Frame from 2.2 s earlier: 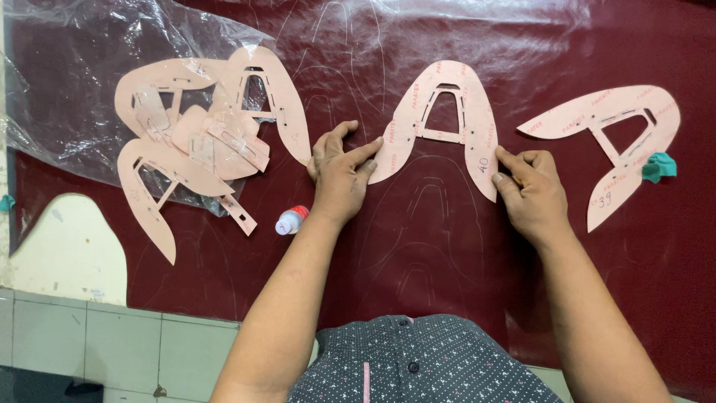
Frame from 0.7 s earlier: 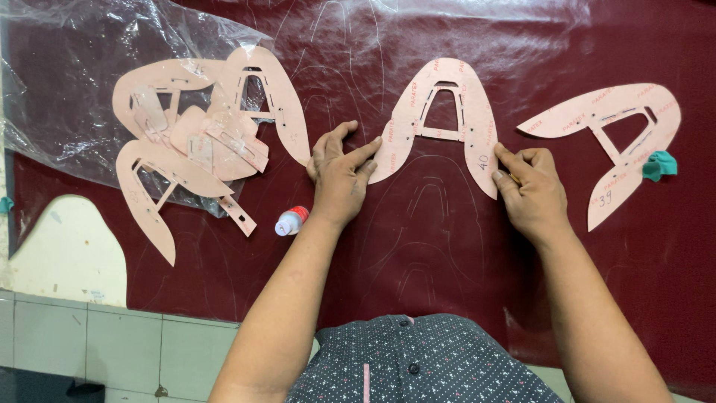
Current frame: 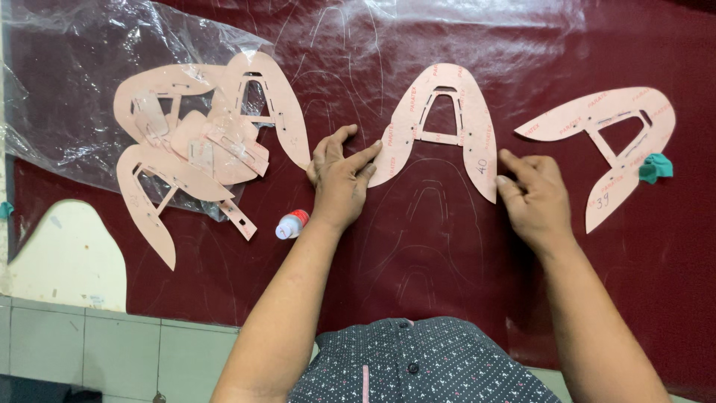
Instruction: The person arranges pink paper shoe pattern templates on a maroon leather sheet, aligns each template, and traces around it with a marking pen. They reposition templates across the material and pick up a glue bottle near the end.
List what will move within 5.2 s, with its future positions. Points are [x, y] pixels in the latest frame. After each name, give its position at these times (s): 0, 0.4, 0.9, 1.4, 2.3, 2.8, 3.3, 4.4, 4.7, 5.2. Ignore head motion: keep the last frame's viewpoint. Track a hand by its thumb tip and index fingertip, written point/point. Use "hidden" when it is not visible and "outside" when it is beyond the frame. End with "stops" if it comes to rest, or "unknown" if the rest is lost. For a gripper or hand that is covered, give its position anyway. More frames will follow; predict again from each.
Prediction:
pink shoe template marked 39: [603, 146] [597, 135] [453, 31] [457, 37] [476, 40] stops
crumpled teal cloth scrap: [656, 168] [653, 159] [510, 1] [512, 8] [574, 13] [576, 18] stops
thin gold marking pen: hidden hidden hidden hidden [549, 48] [511, 172] stops
right hand: [500, 182]/[504, 155] [579, 179]/[612, 170] [488, 55]/[487, 30] [488, 68]/[491, 43] [534, 46]/[544, 20] [486, 170]/[497, 142] stops

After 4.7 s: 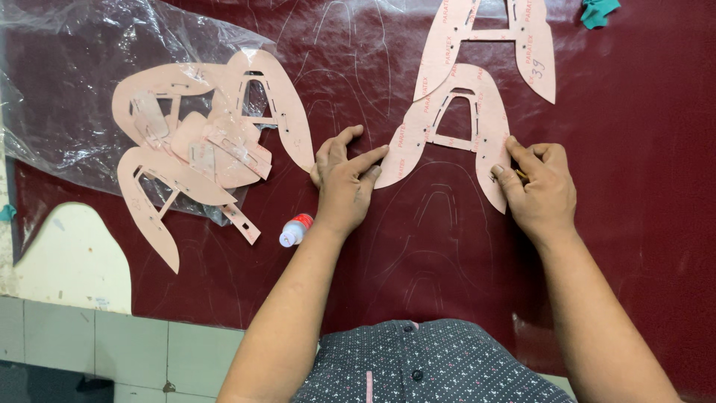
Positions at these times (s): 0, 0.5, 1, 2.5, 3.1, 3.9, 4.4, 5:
pink shoe template marked 39: [489, 35] [489, 35] [489, 35] [488, 34] [467, 35] stops
thin gold marking pen: [521, 174] [522, 173] [522, 174] [548, 99] [526, 102] [524, 140] [523, 161] [521, 164]
right hand: [496, 171]/[508, 142] [496, 170]/[508, 142] [496, 171]/[508, 143] [530, 103]/[539, 75] [514, 98]/[515, 82] [523, 104]/[533, 85] [499, 169]/[512, 142] [498, 171]/[512, 145]

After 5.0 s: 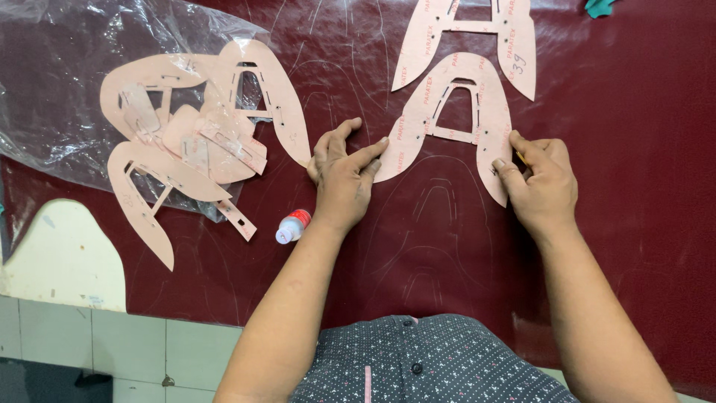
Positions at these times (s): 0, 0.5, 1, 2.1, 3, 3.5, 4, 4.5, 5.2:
thin gold marking pen: [521, 158] [520, 160] [519, 159] hidden hidden [492, 39] [536, 140] [534, 212] [504, 142]
left hand: [379, 166]/[387, 148] [378, 167]/[387, 148] [382, 172]/[386, 150] [482, 189]/[489, 152] [490, 202]/[496, 149] [489, 205]/[494, 149] [487, 206]/[493, 150] [482, 206]/[466, 138] [472, 207]/[460, 142]
right hand: [498, 165]/[512, 138] [498, 163]/[511, 137] [497, 164]/[510, 138] [389, 158]/[392, 156] [425, 75]/[431, 74] [476, 35]/[483, 36] [528, 135]/[534, 138] [523, 210]/[523, 205] [492, 143]/[496, 140]

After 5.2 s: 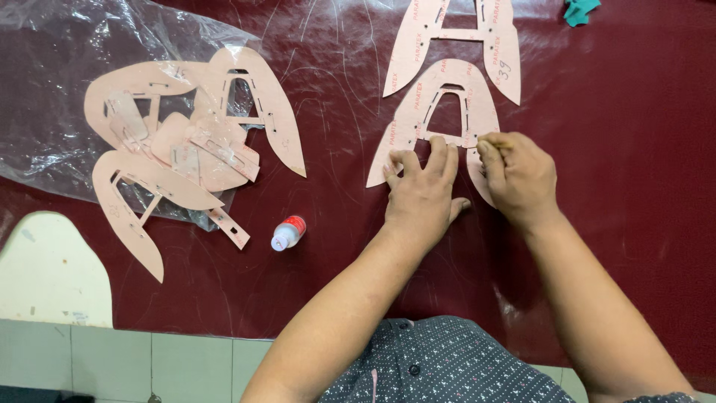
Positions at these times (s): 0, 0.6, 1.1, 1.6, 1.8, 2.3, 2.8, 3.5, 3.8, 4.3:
thin gold marking pen: [492, 146] [491, 145] [485, 111] [456, 102] [452, 125] [450, 134] [443, 135] [415, 171] [400, 185] [413, 173]
left hand: [463, 209]/[450, 146] [462, 209]/[457, 146] [464, 210]/[460, 145] [465, 211]/[458, 150] [465, 211]/[456, 154] [465, 210]/[453, 155] [439, 194]/[429, 154] [397, 136]/[399, 127] [388, 141]/[397, 130] [389, 151]/[405, 115]
right hand: [481, 146]/[485, 143] [475, 145]/[480, 140] [475, 111]/[479, 110] [442, 106]/[446, 104] [442, 126]/[445, 123] [439, 137]/[439, 131] [437, 136]/[436, 128] [408, 177]/[411, 170] [393, 192]/[391, 185] [405, 175]/[406, 169]

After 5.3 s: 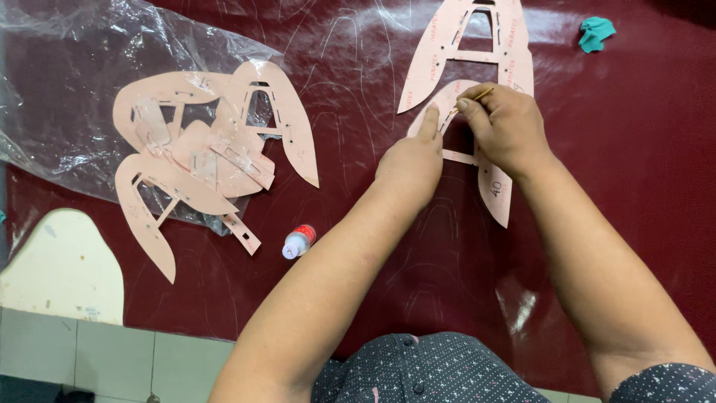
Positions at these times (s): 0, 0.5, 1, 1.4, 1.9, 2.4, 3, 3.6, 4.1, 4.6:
thin gold marking pen: [477, 97] [485, 90] [502, 97] [503, 112] [506, 139] [517, 151] [505, 172] [455, 138] [445, 151] [490, 84]
left hand: [422, 166]/[429, 138] [423, 161]/[444, 132] [425, 163]/[462, 149] [422, 164]/[462, 148] [423, 163]/[461, 146] [424, 160]/[461, 148] [411, 152]/[432, 122] [416, 149]/[428, 120] [421, 155]/[430, 118] [409, 168]/[432, 128]
right hand: [462, 103]/[465, 100] [470, 93]/[472, 90] [489, 99]/[494, 100] [489, 112]/[494, 113] [490, 137]/[495, 138] [505, 147]/[506, 147] [497, 165]/[499, 164] [446, 139]/[442, 138] [439, 151]/[439, 145] [489, 100]/[483, 78]

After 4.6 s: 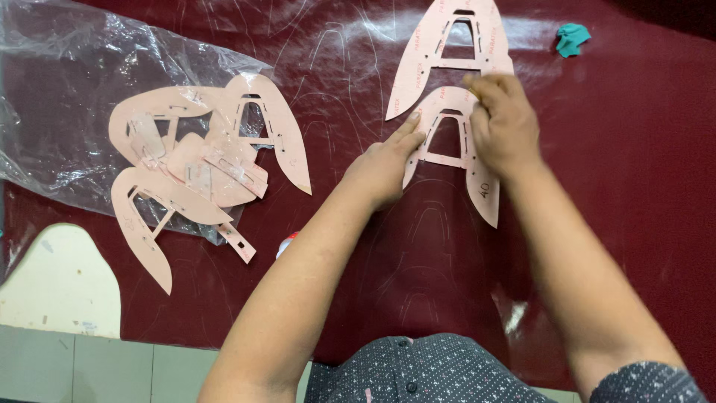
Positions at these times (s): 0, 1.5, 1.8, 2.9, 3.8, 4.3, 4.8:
pink shoe template marked 40: [443, 160] [468, 59] [465, 62] stops
thin gold marking pen: [475, 90] [531, 98] [526, 107] [524, 114] stops
left hand: [401, 173]/[422, 133] [389, 110]/[393, 96] [375, 111]/[392, 95] [370, 115]/[389, 99] [382, 117]/[392, 101] stops
right hand: [475, 104]/[469, 84] [515, 100]/[526, 84] [511, 111]/[518, 91] [508, 118]/[516, 98] stops

